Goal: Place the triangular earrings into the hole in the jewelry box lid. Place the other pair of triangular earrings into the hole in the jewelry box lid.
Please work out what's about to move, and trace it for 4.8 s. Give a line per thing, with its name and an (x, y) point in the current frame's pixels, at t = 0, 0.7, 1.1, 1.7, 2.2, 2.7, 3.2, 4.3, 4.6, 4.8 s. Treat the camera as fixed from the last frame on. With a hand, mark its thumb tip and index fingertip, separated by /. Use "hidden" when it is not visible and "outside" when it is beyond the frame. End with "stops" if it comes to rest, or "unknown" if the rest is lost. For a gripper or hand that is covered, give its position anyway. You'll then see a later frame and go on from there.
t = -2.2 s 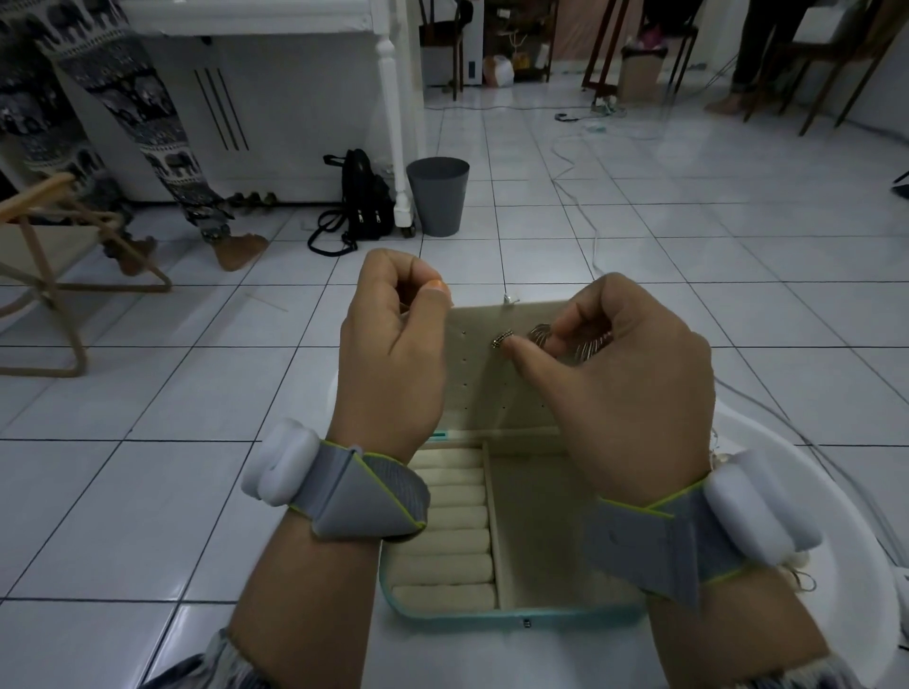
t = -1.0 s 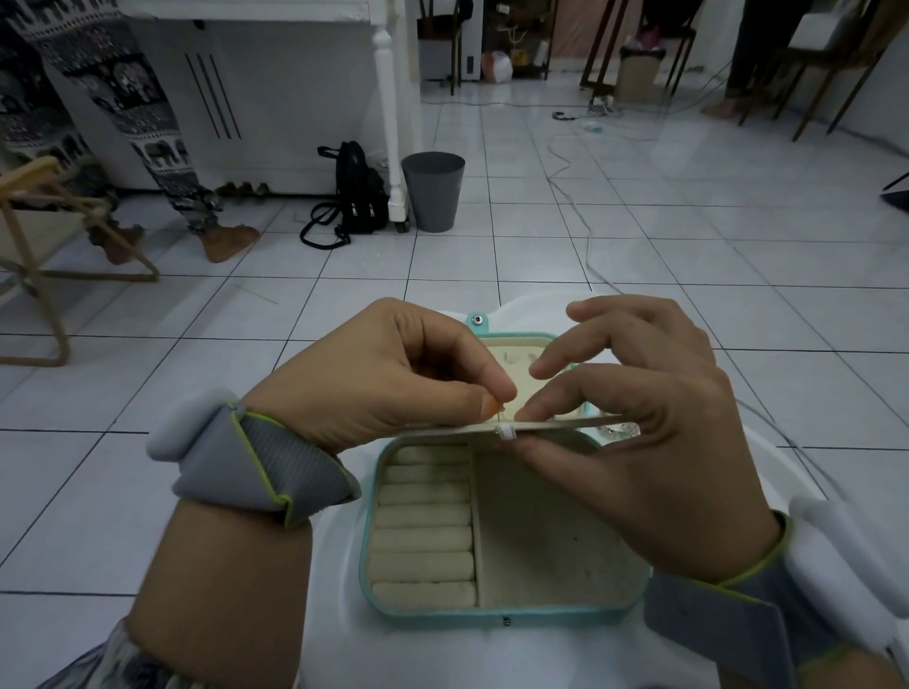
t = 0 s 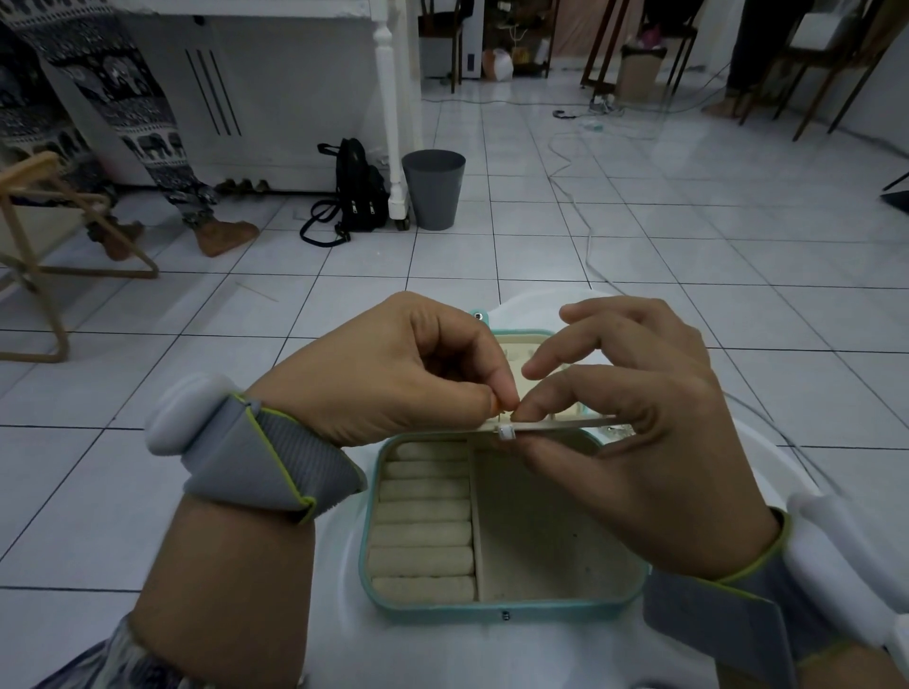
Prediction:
cream perforated lid panel of jewelry box: (507, 428) (507, 400) (505, 387) (506, 393) (492, 355) (497, 376) (559, 385) stops
silver triangular earring: hidden hidden hidden hidden (479, 319) (479, 345) hidden (481, 344) stops
left hand: (497, 405)/(519, 408) (489, 419)/(493, 372) (479, 395)/(492, 383) (483, 408)/(496, 393) (456, 328)/(412, 284) (455, 371)/(433, 333) (572, 357)/(565, 359) (707, 468)/(704, 465) (668, 428)/(681, 434) (676, 416)/(685, 421)
right hand: (504, 415)/(516, 416) (504, 387)/(524, 383) (502, 378)/(505, 367) (498, 390)/(510, 384) (541, 384)/(577, 312) (592, 381)/(587, 371) (685, 423)/(680, 420) (738, 447)/(724, 437) (691, 490)/(685, 465) (678, 478)/(687, 443)

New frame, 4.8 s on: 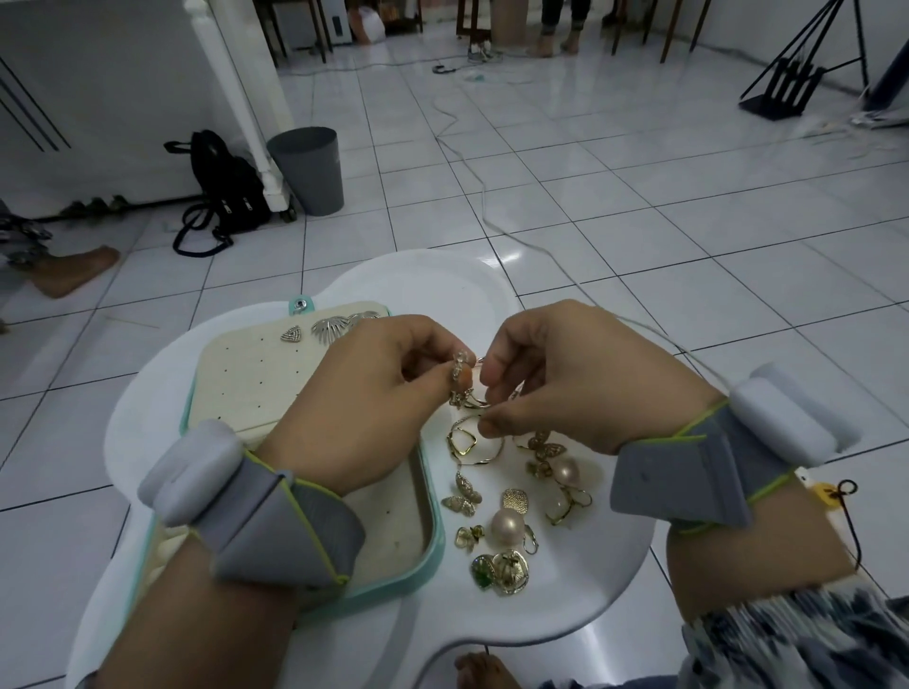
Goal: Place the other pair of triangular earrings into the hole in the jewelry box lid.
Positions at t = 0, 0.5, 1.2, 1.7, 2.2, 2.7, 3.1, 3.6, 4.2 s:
cream perforated lid panel of jewelry box: (281, 371) (281, 371) (281, 371) (281, 371) (281, 371) (281, 371) (281, 371) (270, 371) (203, 351)
silver triangular earring: (293, 334) (293, 334) (293, 334) (293, 334) (293, 334) (293, 334) (293, 334) (298, 333) (270, 309)
silver triangular earring: hidden (460, 364) (458, 303) (404, 315) (325, 326) (319, 340) (318, 340) (296, 357) (230, 358)
gold hoop earring: (462, 378) (430, 342) (461, 434) (470, 455) (470, 455) (470, 455) (470, 455) hidden hidden
left hand: (467, 367)/(475, 370) (449, 336)/(460, 335) (480, 383)/(483, 385) (387, 375)/(401, 370) (330, 422)/(333, 407) (332, 425)/(327, 416) (349, 417)/(334, 409) (209, 307)/(216, 324) (137, 269)/(172, 286)
right hand: (473, 430)/(481, 391) (450, 397)/(457, 354) (465, 312)/(459, 307) (407, 324)/(413, 320) (330, 333)/(338, 331) (320, 345)/(331, 348) (320, 344)/(326, 345) (308, 353)/(304, 369) (246, 355)/(231, 372)

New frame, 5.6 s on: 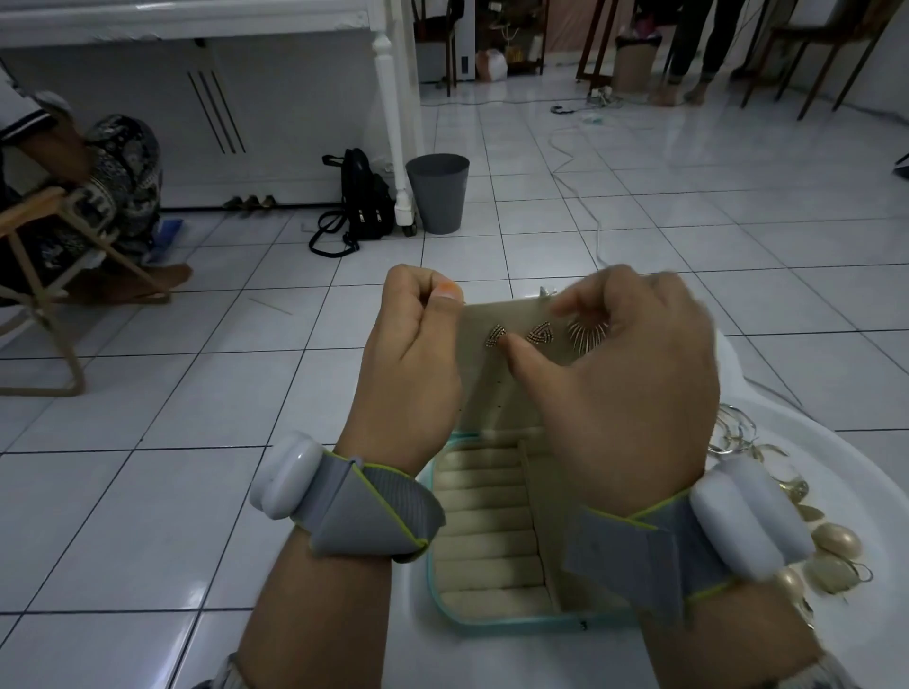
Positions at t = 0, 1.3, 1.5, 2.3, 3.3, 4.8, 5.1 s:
cream perforated lid panel of jewelry box: (511, 369) (521, 409) (520, 407) (521, 409) (522, 405) (519, 387) (520, 389)
silver triangular earring: (497, 337) hidden hidden (508, 409) (504, 400) (502, 388) (504, 390)
left hand: (450, 282)/(462, 307) (505, 385)/(523, 385) (499, 383)/(518, 386) (499, 383)/(519, 391) (497, 388)/(506, 392) (502, 398)/(500, 379) (504, 402)/(502, 386)
right hand: (502, 326)/(548, 311) (523, 385)/(538, 384) (521, 385)/(539, 383) (523, 386)/(540, 382) (519, 376)/(540, 374) (508, 380)/(512, 366) (512, 385)/(520, 375)

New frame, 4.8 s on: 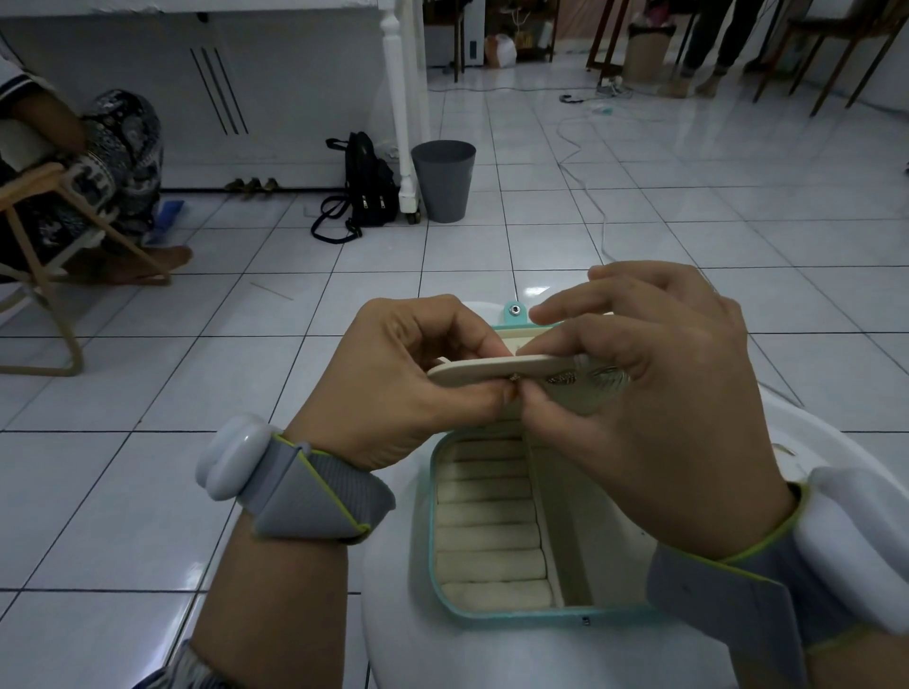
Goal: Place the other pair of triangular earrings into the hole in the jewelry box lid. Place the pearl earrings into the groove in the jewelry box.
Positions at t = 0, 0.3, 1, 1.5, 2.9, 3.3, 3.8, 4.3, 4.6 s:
cream perforated lid panel of jewelry box: (531, 379) (532, 381) (539, 349) (535, 371) stops
silver triangular earring: hidden hidden (533, 310) (524, 339) stops
silver triangular earring: (513, 379) (515, 382) (499, 312) (494, 341) stops
pearl earring: hidden hidden hidden hidden (839, 539) (871, 546) (793, 464) (730, 398) (744, 402)
pearl earring: hidden hidden hidden hidden (788, 587) (788, 587) (788, 587) (789, 577) (803, 504)
left hand: (511, 390)/(509, 371) (512, 394)/(511, 378) (482, 317)/(447, 287) (474, 345)/(449, 317) (810, 484)/(822, 471) (878, 533)/outside (878, 493)/(869, 483) (736, 401)/(750, 390) (730, 428)/(752, 383)
right hand: (518, 372)/(522, 357) (522, 377)/(530, 366) (601, 377)/(632, 288) (616, 376)/(614, 379) (847, 497)/(832, 490) (899, 518)/(880, 500) (892, 510)/(905, 500) (787, 590)/(731, 547) (799, 512)/(785, 499)

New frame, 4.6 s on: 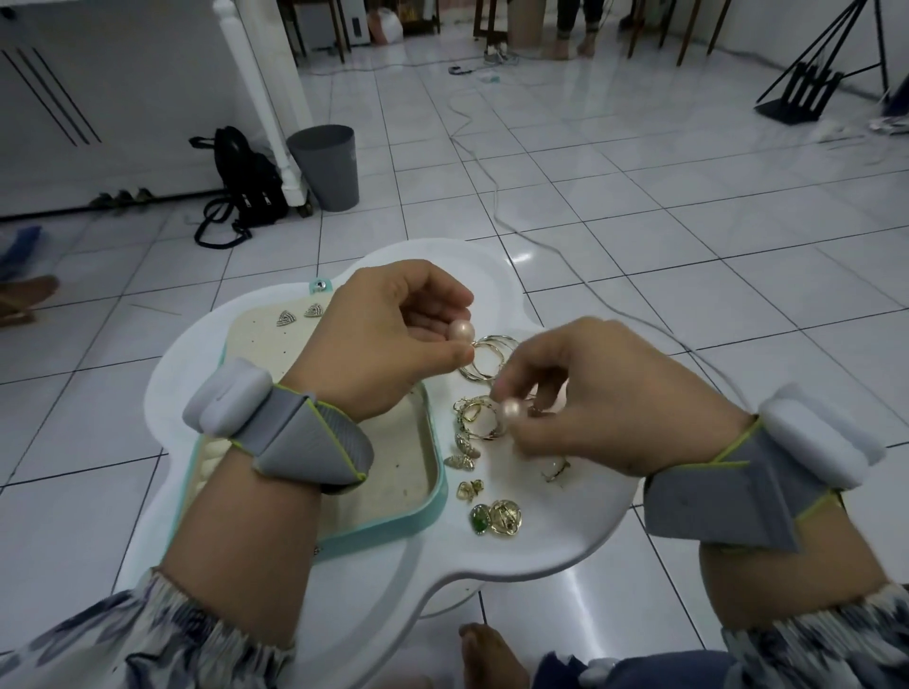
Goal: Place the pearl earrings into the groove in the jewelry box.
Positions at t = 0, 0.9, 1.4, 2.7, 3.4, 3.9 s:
pearl earring: (462, 332) (241, 343) (225, 410) (234, 429) stops
pearl earring: (513, 411) (323, 320) (254, 401) (260, 424) (256, 423) (266, 421)
left hand: (465, 358)/(472, 315) (260, 369)/(243, 325) (239, 431)/(220, 402) (233, 428)/(237, 419) (235, 425)/(233, 414) (226, 310)/(245, 305)
right hand: (506, 418)/(494, 409) (309, 353)/(295, 314) (250, 417)/(231, 407) (243, 421)/(243, 419) (239, 415)/(255, 417) (401, 341)/(384, 347)

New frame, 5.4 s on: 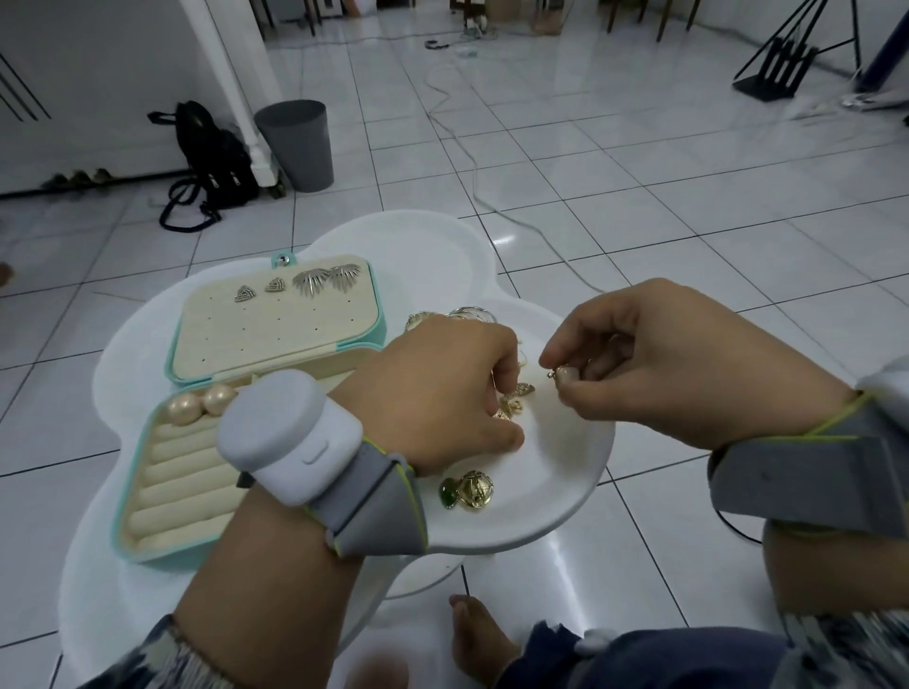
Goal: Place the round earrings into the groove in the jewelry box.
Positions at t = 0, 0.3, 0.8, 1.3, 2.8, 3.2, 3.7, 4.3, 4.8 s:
round gold-rimmed earring: (564, 375) (565, 366) (517, 333) (514, 318) (414, 253) (285, 228) (133, 300) (126, 366) (167, 413)
round gold-rimmed earring: (474, 490) (474, 490) (474, 490) (474, 490) (355, 240) (239, 256) (103, 317) (99, 389) (166, 438)
left hand: (526, 427)/(520, 388) (468, 382)/(469, 354) (421, 345)/(438, 339) (506, 530)/(514, 460) (370, 262)/(369, 200) (255, 277)/(218, 241) (104, 332)/(82, 308) (116, 407)/(111, 371) (178, 449)/(166, 430)
right hand: (559, 381)/(544, 373) (558, 373)/(547, 370) (512, 347)/(511, 328) (507, 344)/(506, 302) (430, 281)/(423, 243) (345, 266)/(321, 212) (179, 332)/(147, 301) (142, 403)/(126, 360) (182, 431)/(179, 409)

